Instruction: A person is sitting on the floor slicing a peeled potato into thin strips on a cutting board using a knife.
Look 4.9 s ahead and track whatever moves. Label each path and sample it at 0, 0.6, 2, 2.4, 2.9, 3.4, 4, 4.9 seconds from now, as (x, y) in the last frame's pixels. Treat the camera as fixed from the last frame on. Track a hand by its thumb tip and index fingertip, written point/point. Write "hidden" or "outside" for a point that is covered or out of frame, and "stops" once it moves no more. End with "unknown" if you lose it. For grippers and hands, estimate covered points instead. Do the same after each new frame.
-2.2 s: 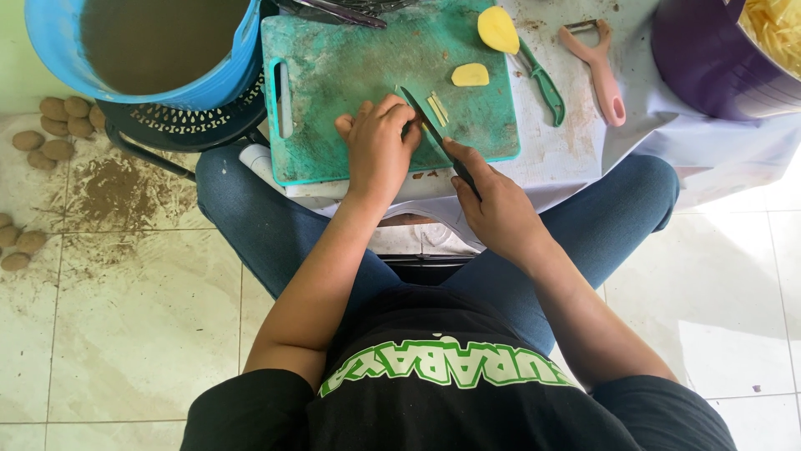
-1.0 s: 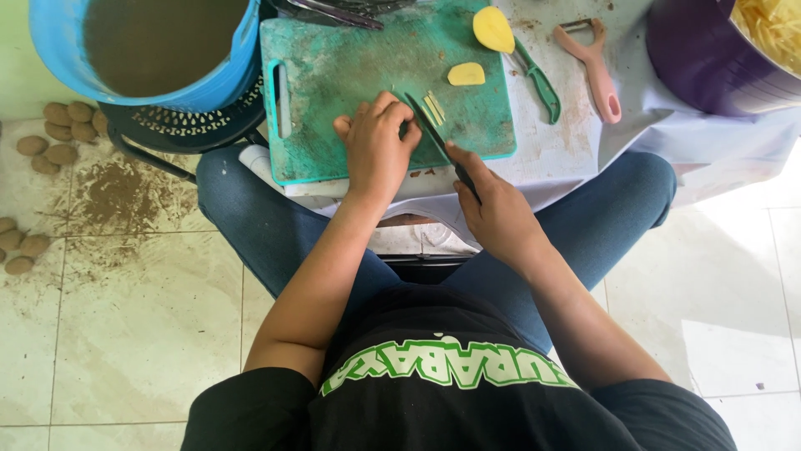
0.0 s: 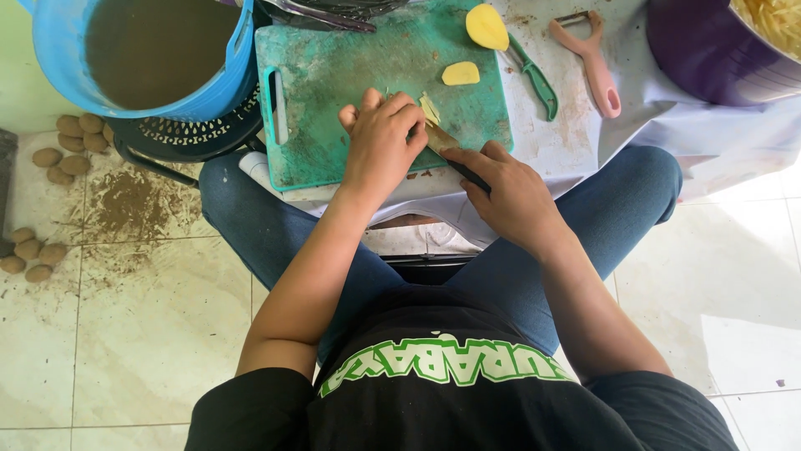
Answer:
black-handled kitchen knife: (444, 147) (500, 154) (633, 67) outside (729, 48) (513, 135) (482, 144) (439, 132)
small bunch of thin potato strips: (428, 110) (422, 111) outside hidden hidden hidden hidden hidden
potato slice, cut into strips: (461, 74) (461, 74) (461, 74) (461, 74) (461, 74) (455, 72) (404, 125) (410, 118)
left hand: (419, 126)/(416, 130) (391, 100)/(395, 102) (401, 107)/(401, 86) (404, 113)/(405, 99) (402, 112)/(402, 101) (402, 110)/(402, 102) (364, 98)/(363, 83) (418, 139)/(407, 118)
right hand: (471, 182)/(449, 151) (535, 182)/(514, 151) (662, 110)/(657, 79) (782, 105)/outside (748, 106)/(757, 62) (547, 161)/(539, 133) (519, 162)/(505, 140) (454, 174)/(452, 135)

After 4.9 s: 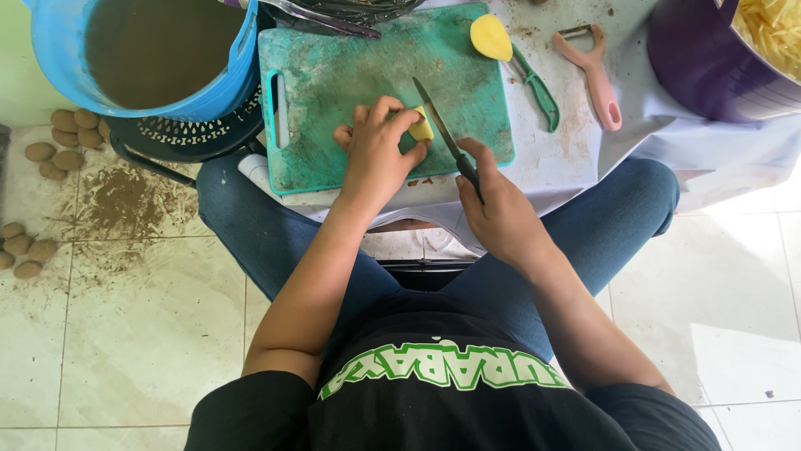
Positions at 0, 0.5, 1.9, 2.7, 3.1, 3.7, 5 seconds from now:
black-handled kitchen knife: (449, 140) (431, 128) (439, 141) (434, 134) (446, 144) (450, 152) (441, 148)
left hand: (427, 146)/(416, 125) (429, 141)/(418, 124) (433, 139)/(419, 127) (433, 140)/(418, 128) (433, 141)/(418, 131) (432, 138)/(417, 130) (421, 128)/(417, 130)
right hand: (463, 182)/(462, 143) (450, 174)/(440, 136) (463, 190)/(452, 152) (461, 184)/(446, 148) (469, 194)/(457, 152) (475, 198)/(462, 161) (466, 190)/(452, 158)

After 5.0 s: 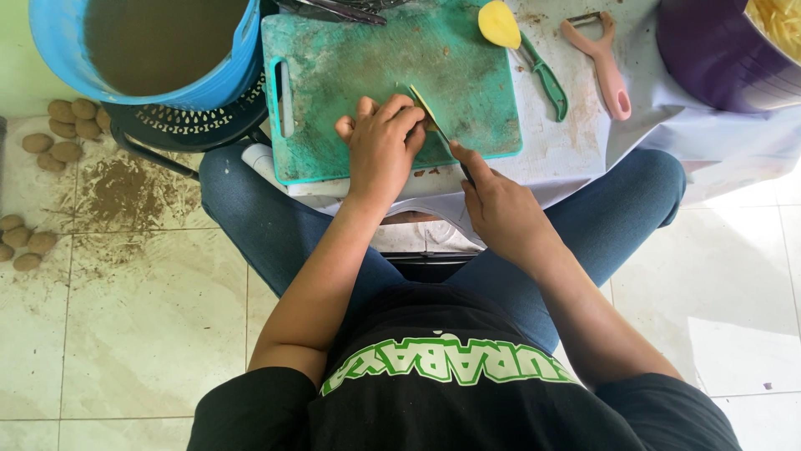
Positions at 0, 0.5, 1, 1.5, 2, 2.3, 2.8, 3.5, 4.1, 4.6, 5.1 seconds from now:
black-handled kitchen knife: (446, 140) (443, 139) (453, 155) (445, 144) (466, 150) (449, 147) (468, 161) (442, 148) (442, 145) (454, 158) (446, 149)
right hand: (471, 184)/(456, 151) (469, 184)/(454, 147) (481, 199)/(467, 165) (468, 187)/(453, 151) (491, 196)/(480, 159) (469, 189)/(456, 154) (499, 210)/(482, 174) (471, 190)/(453, 156) (464, 188)/(450, 151) (485, 209)/(470, 171) (465, 187)/(453, 150)

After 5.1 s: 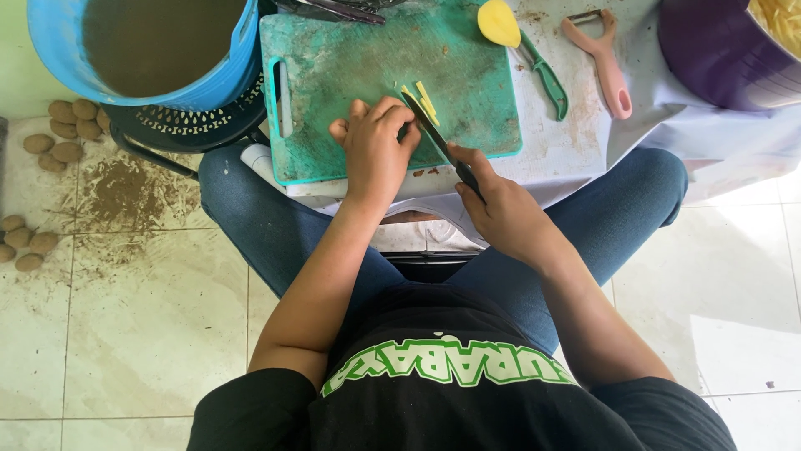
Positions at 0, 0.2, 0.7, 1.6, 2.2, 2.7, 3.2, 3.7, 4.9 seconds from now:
black-handled kitchen knife: (444, 148) (446, 142) (450, 150) (473, 145) (473, 149) (550, 191) (506, 155) (481, 155) (492, 146)
potato slice, cut into strips: (422, 106) (421, 100) (421, 101) (436, 103) (443, 109) (441, 105) (438, 108) (440, 122) (448, 98)
left hand: (412, 126)/(412, 122) (413, 124)/(414, 124) (413, 125)/(413, 124) (411, 114)/(414, 108) (457, 168)/(469, 125) (444, 146)/(458, 103) (421, 108)/(421, 93) (429, 107)/(431, 107) (450, 114)/(453, 77)
right hand: (464, 186)/(451, 149) (459, 177)/(451, 138) (466, 187)/(455, 146) (491, 183)/(478, 151) (491, 205)/(476, 162) (560, 224)/(546, 185) (534, 179)/(519, 156) (504, 175)/(488, 156) (523, 164)/(502, 146)

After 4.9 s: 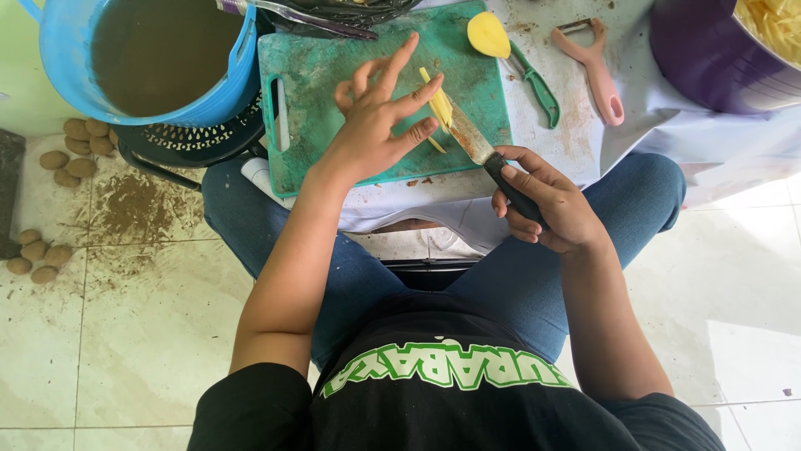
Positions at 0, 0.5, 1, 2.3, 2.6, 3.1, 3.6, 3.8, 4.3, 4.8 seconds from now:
black-handled kitchen knife: (483, 152) (504, 165) (496, 184) outside outside outside (604, 93) (531, 121) (449, 163) (458, 156)
potato slice, cut into strips: (439, 106) (459, 121) (444, 148) hidden hidden hidden hidden hidden hidden hidden
peeled potato half: (488, 35) (488, 35) (488, 35) (488, 35) (488, 35) (488, 35) (489, 43) (441, 76) (402, 129) (410, 137)
left hand: (442, 122)/(444, 86) (437, 155)/(444, 107) (441, 198)/(436, 143) unknown
right hand: (514, 169)/(493, 151) (533, 185)/(516, 163) (526, 200)/(503, 177) outside outside (793, 135)/outside (603, 138)/(620, 95) (536, 167)/(544, 124) (467, 195)/(461, 153) (473, 187)/(467, 147)

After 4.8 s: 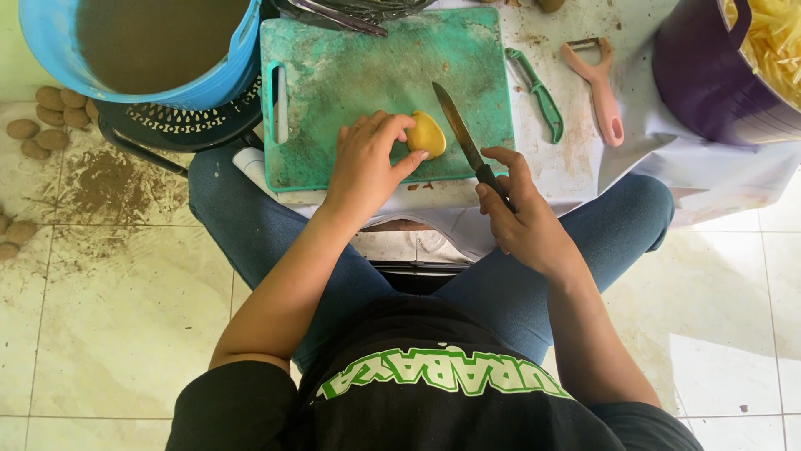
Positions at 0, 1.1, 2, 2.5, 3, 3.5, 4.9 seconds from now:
black-handled kitchen knife: (474, 158) (500, 163) (510, 169) (464, 143) (452, 134) (452, 135) (462, 137)
peeled potato half: (424, 135) (444, 155) (454, 162) (438, 124) (426, 119) (426, 118) (433, 125)
left hand: (424, 157)/(413, 125) (446, 175)/(442, 143) (457, 187)/(444, 144) (453, 143)/(439, 116) (453, 137)/(439, 115) (445, 130)/(434, 109) (453, 139)/(431, 127)
right hand: (486, 191)/(484, 150) (517, 185)/(515, 149) (526, 193)/(526, 159) (474, 181)/(476, 145) (461, 169)/(462, 139) (460, 170)/(459, 144) (468, 170)/(472, 145)

